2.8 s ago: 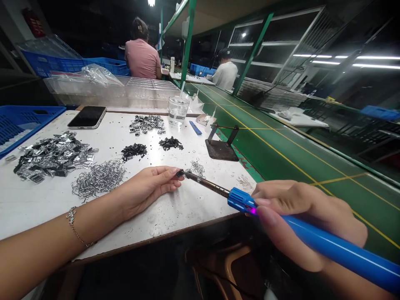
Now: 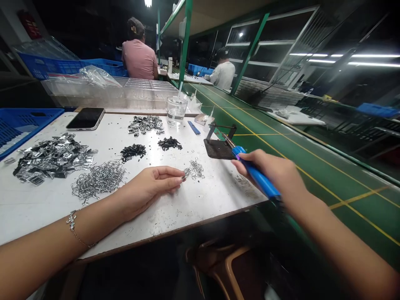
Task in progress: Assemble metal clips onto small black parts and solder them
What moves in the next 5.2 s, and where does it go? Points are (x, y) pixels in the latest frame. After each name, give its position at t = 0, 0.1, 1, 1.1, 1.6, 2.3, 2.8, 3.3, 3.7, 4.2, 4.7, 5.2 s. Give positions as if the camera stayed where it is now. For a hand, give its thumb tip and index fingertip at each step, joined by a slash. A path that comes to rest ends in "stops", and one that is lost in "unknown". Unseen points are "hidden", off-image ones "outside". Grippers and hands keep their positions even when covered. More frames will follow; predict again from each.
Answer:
blue soldering iron: (245, 161) (239, 163) (231, 165) stops
metal clip with black insert: (184, 178) (187, 183) (188, 185) (190, 188) (191, 197) (196, 195) (196, 194) (193, 192) (193, 191) (190, 195) stops
thin metal wire pin: hidden hidden hidden hidden hidden hidden hidden (153, 153) (189, 191) hidden hidden hidden
left hand: (184, 180)/(184, 175) (187, 188)/(187, 179) (188, 182)/(187, 188) (188, 183)/(189, 190) (191, 186)/(188, 191) (127, 157)/(120, 157) (125, 160)/(119, 162) (152, 153)/(150, 158) (193, 190)/(192, 195) (187, 197)/(187, 182) stops
right hand: (241, 165)/(243, 165) (240, 167)/(234, 167) (193, 193)/(190, 182) (193, 192)/(192, 185) (193, 194)/(194, 192) (199, 191)/(198, 190) (200, 192)/(199, 191) (197, 191)/(197, 189) (196, 193)/(196, 190) (194, 197)/(193, 195) (193, 198)/(190, 194) (193, 197)/(194, 195)

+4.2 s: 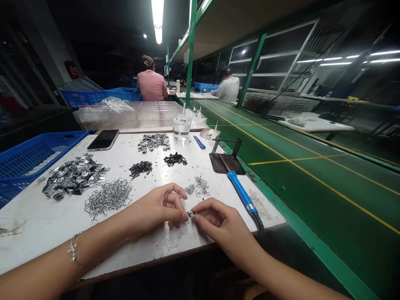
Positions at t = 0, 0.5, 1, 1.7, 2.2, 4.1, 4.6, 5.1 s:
blue soldering iron: (235, 181) (235, 181) (235, 181) (235, 181) (240, 182) (251, 175) (238, 180) (234, 180)
metal clip with black insert: (191, 214) (190, 216) (190, 214) (192, 213) (178, 189) hidden hidden hidden
left hand: (187, 217)/(188, 200) (185, 219)/(186, 203) (187, 217)/(187, 203) (190, 216)/(191, 215) (178, 188)/(179, 195) (146, 153)/(142, 159) (131, 156)/(128, 153) (107, 171)/(106, 168)
right hand: (195, 216)/(194, 214) (194, 218)/(191, 213) (193, 217)/(195, 214) (198, 207)/(197, 207) (250, 185)/(237, 185) (248, 179)/(248, 175) (255, 185)/(232, 178) (225, 187)/(216, 173)

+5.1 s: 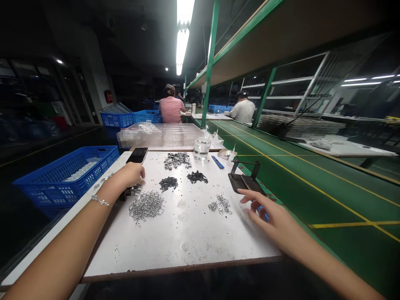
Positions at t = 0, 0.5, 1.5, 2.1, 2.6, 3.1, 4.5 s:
small silver metal clip: hidden (174, 179) (215, 226) (217, 218) (215, 219) (215, 220) (214, 211)
thin metal wire pin: hidden hidden hidden (168, 187) (213, 217) (213, 218) hidden
left hand: (144, 184)/(143, 181) (175, 178)/(174, 182) (167, 186)/(165, 188) (172, 188)/(167, 190) (212, 214)/(214, 218) (215, 220)/(214, 219) (213, 217)/(211, 216)
right hand: (248, 208)/(239, 194) (218, 212)/(213, 203) (214, 224)/(214, 223) (219, 214)/(220, 216) (218, 212)/(218, 218) (219, 212)/(218, 219) (220, 217)/(216, 217)

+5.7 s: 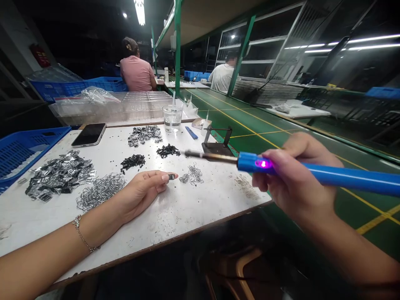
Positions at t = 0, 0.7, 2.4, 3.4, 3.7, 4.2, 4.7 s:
blue soldering iron: (262, 165) (240, 185) hidden (229, 167) stops
small silver metal clip: (171, 177) (172, 178) (179, 183) (188, 190) (190, 190) (192, 187) (190, 186)
tiny black plastic part: hidden hidden hidden hidden (168, 154) (174, 161) (186, 182)
left hand: (169, 176)/(172, 178) (170, 178)/(166, 185) (177, 183)/(172, 189) (170, 157)/(167, 157) (172, 154)/(166, 157) (175, 161)/(174, 161) (185, 178)/(185, 179)
right hand: (265, 152)/(283, 164) (235, 176)/(255, 188) unknown

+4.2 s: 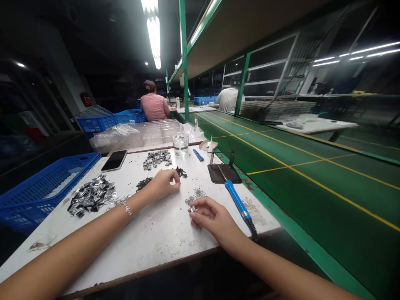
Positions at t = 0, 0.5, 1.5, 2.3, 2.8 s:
tiny black plastic part: (179, 184) (187, 204) hidden hidden hidden
left hand: (180, 184)/(180, 183) (186, 201)/(186, 201) (196, 205)/(193, 206) (196, 211)/(194, 211) (190, 212)/(195, 213)
right hand: (190, 213)/(192, 207) (192, 211)/(185, 208) (191, 214)/(192, 211) (194, 219)/(193, 220) (195, 212)/(194, 214)

